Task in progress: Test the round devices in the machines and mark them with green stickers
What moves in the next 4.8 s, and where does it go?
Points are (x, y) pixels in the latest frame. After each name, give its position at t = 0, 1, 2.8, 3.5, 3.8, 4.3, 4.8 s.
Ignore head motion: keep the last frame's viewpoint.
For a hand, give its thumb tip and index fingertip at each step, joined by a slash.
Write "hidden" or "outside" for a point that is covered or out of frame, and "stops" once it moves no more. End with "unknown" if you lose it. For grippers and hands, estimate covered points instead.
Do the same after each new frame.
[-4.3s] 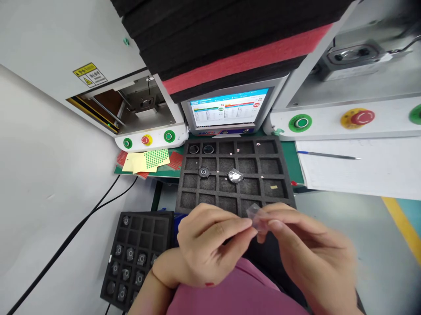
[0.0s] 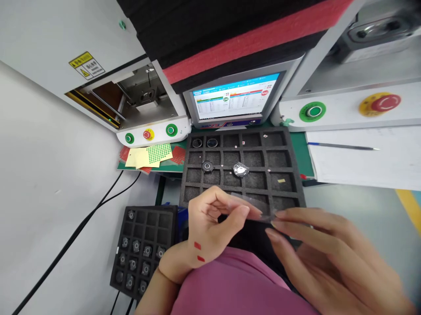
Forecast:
clear protective film: (253, 210) (245, 211) (263, 219) (277, 220) (271, 220) (269, 217) (274, 219)
small red sticker: (197, 246) (201, 256) (206, 266) (213, 268) (217, 275) (218, 275) (214, 269)
left hand: (252, 208)/(240, 216) (251, 210)/(241, 222) (261, 221)/(270, 223) (266, 224)/(278, 226) (269, 227)/(280, 228) (267, 222)/(278, 226) (263, 221)/(273, 226)

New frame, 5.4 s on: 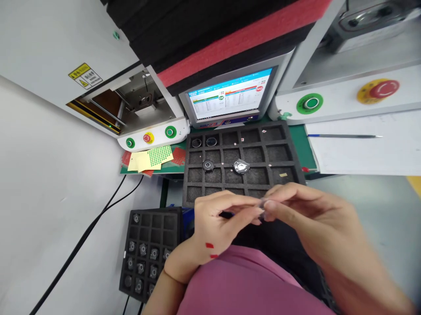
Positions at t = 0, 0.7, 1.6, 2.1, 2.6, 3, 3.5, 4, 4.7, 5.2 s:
clear protective film: (262, 208) (289, 132) (295, 134) stops
clear protective film: (241, 165) (241, 165) (245, 163) (243, 160) (292, 184) (285, 194) (285, 194) (283, 192) (270, 207) (267, 207)
small red sticker: (210, 246) (198, 224) (228, 178) (226, 182) (219, 195) (209, 215) (217, 240) (220, 236) (202, 219) (198, 222)
left hand: (262, 209)/(268, 206) (216, 200)/(221, 195) (238, 166)/(238, 165) (234, 158)/(239, 162) (259, 203)/(281, 206) (269, 194)/(256, 199) (265, 200)/(261, 210) (260, 198)/(261, 205) (258, 198)/(245, 201) (258, 201)/(245, 205)
right hand: (258, 206)/(265, 213) (285, 128)/(291, 130) (245, 162)/(248, 156) (239, 155)/(243, 159) (275, 182)/(273, 193) (262, 193)/(266, 196) (271, 192)/(273, 198) (275, 191)/(275, 199) (275, 200)/(276, 215) (261, 207)/(268, 221)

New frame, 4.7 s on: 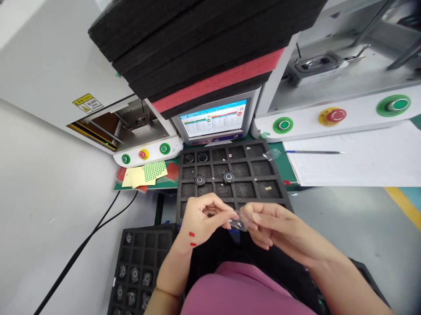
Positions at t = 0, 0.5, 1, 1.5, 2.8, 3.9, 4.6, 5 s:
clear protective film: (239, 221) (238, 222) (239, 226) (251, 212) (260, 202) (252, 204) (293, 173) (273, 173)
small red sticker: (191, 234) (188, 238) (191, 233) (216, 277) hidden (206, 235) (194, 252) (204, 256)
left hand: (239, 213)/(230, 216) (239, 216)/(229, 221) (252, 226)/(235, 221) (252, 228)/(253, 227) (253, 217)/(253, 210) (251, 207)/(249, 209) (220, 230)/(217, 240) (220, 258)/(222, 256)
right hand: (251, 215)/(256, 229) (241, 222)/(250, 235) (235, 225)/(245, 237) (258, 219)/(262, 228) (260, 212)/(251, 212) (253, 213)/(252, 220) (301, 174)/(294, 174) (273, 177)/(271, 175)

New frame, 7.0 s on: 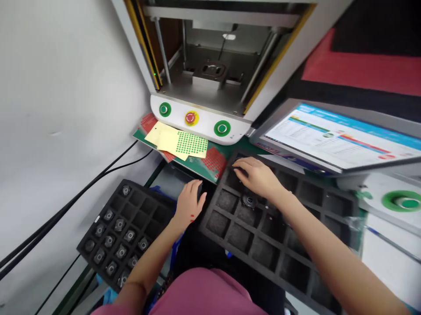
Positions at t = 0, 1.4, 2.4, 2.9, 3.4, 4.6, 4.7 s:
round black device: (249, 200) (249, 200) outside hidden hidden hidden hidden
left hand: (204, 192)/(205, 183) (268, 188)/(264, 179) outside/(380, 313) outside outside unknown
right hand: (236, 169)/(232, 170) outside outside unknown

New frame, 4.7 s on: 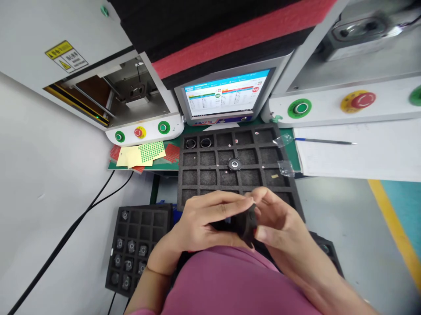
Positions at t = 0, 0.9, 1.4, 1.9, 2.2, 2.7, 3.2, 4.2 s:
round black device: (248, 224) (282, 235) (289, 241) (286, 232) (280, 232) (276, 247) (214, 171) (184, 166)
small red sticker: hidden (280, 228) (279, 228) (278, 228) (272, 228) (265, 241) (210, 167) hidden
left hand: (257, 252)/(261, 201) (277, 239)/(276, 236) (277, 245)/(284, 216) (268, 230)/(274, 210) (266, 234)/(273, 213) (267, 248)/(273, 247) (213, 171)/(214, 169) (188, 163)/(187, 156)
right hand: (247, 228)/(252, 206) (278, 227)/(276, 225) (284, 228)/(286, 233) (326, 255)/(278, 224) (278, 232)/(270, 223) (252, 242)/(266, 238) (241, 178)/(248, 167) (205, 200)/(201, 203)

